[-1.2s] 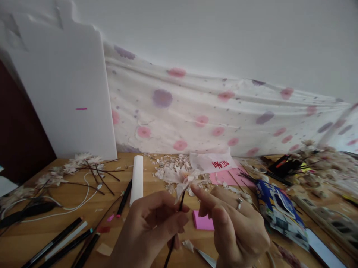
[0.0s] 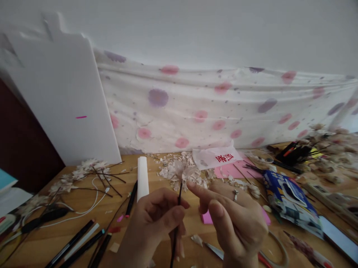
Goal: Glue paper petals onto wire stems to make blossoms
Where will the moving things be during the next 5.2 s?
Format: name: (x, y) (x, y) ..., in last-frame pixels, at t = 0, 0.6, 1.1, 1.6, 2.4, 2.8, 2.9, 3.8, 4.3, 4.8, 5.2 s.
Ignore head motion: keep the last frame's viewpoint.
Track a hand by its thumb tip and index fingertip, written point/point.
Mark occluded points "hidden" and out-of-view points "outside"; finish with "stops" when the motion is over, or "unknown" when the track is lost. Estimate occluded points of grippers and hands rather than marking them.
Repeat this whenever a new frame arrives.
pale pink paper blossom on wire stem: (181, 186) (179, 188) (185, 193) (175, 189) (171, 182) (169, 180) (169, 182) (171, 182) (171, 182) (170, 184) (168, 180)
left hand: (183, 206)/(186, 210) (177, 205)/(186, 208) (180, 210)/(195, 219) (171, 207)/(185, 212) (175, 194)/(180, 197) (176, 190)/(177, 196) (176, 190)/(177, 196) (177, 196)/(177, 200) (177, 198)/(178, 201) (167, 200)/(177, 198) (167, 196)/(177, 201)
right hand: (208, 200)/(186, 184) (206, 208)/(181, 189) (209, 200)/(186, 195) (183, 206)/(171, 187) (178, 185)/(184, 191) (181, 187)/(177, 190) (182, 187)/(176, 182) (183, 187)/(179, 172) (182, 191)/(177, 177) (188, 191)/(173, 186) (173, 176)/(172, 183)

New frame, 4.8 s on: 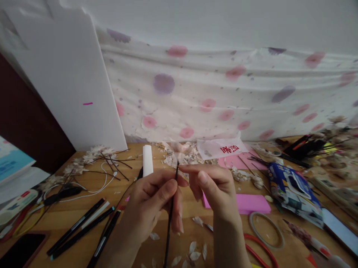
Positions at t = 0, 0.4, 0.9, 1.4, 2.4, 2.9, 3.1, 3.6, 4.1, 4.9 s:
pale pink paper blossom on wire stem: (177, 167) (175, 164) (178, 164) (189, 173) (193, 175) (190, 174) (184, 170) (179, 159) (178, 161) (185, 166)
left hand: (175, 181)/(185, 180) (174, 178)/(184, 183) (181, 174)/(183, 179) (189, 181)/(192, 188) (190, 190)/(197, 203) (186, 188)/(189, 195) (188, 180)/(184, 189) (180, 168)/(176, 174) (186, 171)/(179, 177) (190, 175)/(182, 179)
right hand: (196, 174)/(181, 169) (179, 161)/(178, 168) (190, 164)/(192, 162) (189, 172)/(192, 179) (194, 175)/(187, 185) (190, 174)/(197, 187) (186, 168)/(190, 181) (194, 159)/(187, 175) (193, 163)/(191, 174) (195, 175)/(193, 183)

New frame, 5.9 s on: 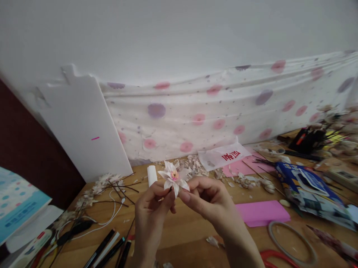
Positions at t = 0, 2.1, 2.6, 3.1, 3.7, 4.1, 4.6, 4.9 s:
pale pink paper blossom on wire stem: (174, 181) (156, 189) (175, 210) (197, 240) (202, 267) outside (186, 261) (192, 262)
white glue gun with red pattern: (338, 247) hidden (353, 267) outside outside outside outside outside
left hand: (177, 190)/(172, 197) (161, 204)/(160, 202) (186, 237)/(175, 215) outside/(199, 257) outside (181, 267)/outside outside outside

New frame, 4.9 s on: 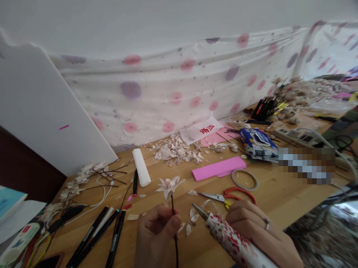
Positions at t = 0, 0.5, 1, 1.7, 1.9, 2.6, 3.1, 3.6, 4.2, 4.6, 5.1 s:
pale pink paper blossom on wire stem: (172, 198) (171, 199) (165, 197) (184, 204) (185, 205) (182, 205) (182, 206) (183, 205) (140, 206) (125, 228) (132, 229)
white glue gun with red pattern: (235, 243) (230, 241) (229, 245) (234, 245) (234, 245) (231, 247) (233, 246) (234, 238) (286, 187) (279, 185) (271, 182)
left hand: (178, 215)/(175, 217) (164, 203)/(167, 211) (174, 205)/(168, 212) (197, 226)/(184, 229) (196, 227)/(184, 231) (192, 230)/(181, 232) (193, 228)/(182, 234) (195, 230)/(186, 233) (145, 219)/(143, 222) (129, 233)/(127, 247) (137, 232)/(136, 239)
right hand: outside/(226, 239) outside/(225, 244) outside/(226, 248) (218, 260)/(230, 243) (215, 258)/(229, 242) (207, 253)/(227, 244) (212, 257)/(227, 243) (220, 255)/(227, 240) (267, 186)/(273, 192) unknown

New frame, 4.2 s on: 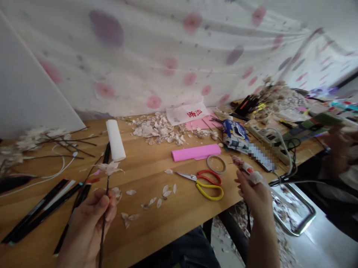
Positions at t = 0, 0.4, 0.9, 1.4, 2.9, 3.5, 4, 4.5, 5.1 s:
pale pink paper blossom on wire stem: (108, 182) (86, 204) (96, 204) (99, 203) (137, 167) (125, 169) (136, 160) (118, 100) (135, 102)
white glue gun with red pattern: (249, 173) (245, 169) (241, 165) stops
small pale paper petal: hidden hidden hidden hidden (164, 231) (183, 190) (176, 165) (163, 108) (158, 109)
left hand: (112, 196)/(110, 198) (91, 209)/(88, 222) (103, 206)/(101, 213) (103, 206)/(101, 212) (135, 168)/(137, 172) (127, 170)/(129, 177) (140, 163)/(137, 170) (129, 103)/(129, 127) (139, 105)/(138, 125)

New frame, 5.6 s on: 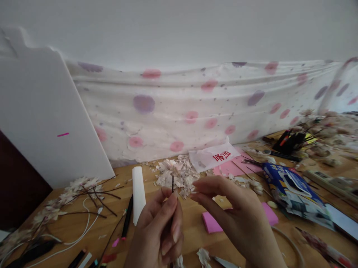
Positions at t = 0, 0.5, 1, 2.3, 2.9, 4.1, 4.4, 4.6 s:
pale pink paper blossom on wire stem: (173, 182) (184, 184) (188, 186) (189, 188) (191, 188) (191, 187) (184, 185) (183, 186)
small pale paper petal: (191, 189) (195, 183) (195, 182) (195, 179) (196, 177) (198, 175) (190, 179) (189, 178)
left hand: (180, 192)/(176, 202) (191, 195)/(185, 205) (199, 196)/(186, 206) (196, 197)/(189, 205) (203, 198)/(189, 209) (195, 200)/(189, 214) (185, 199)/(177, 223) (186, 201)/(185, 217)
right hand: (194, 193)/(194, 188) (203, 185)/(198, 185) (206, 181)/(202, 185) (205, 179)/(205, 181) (203, 179)/(204, 181) (206, 178)/(205, 174) (214, 196)/(194, 189) (207, 193)/(188, 184)

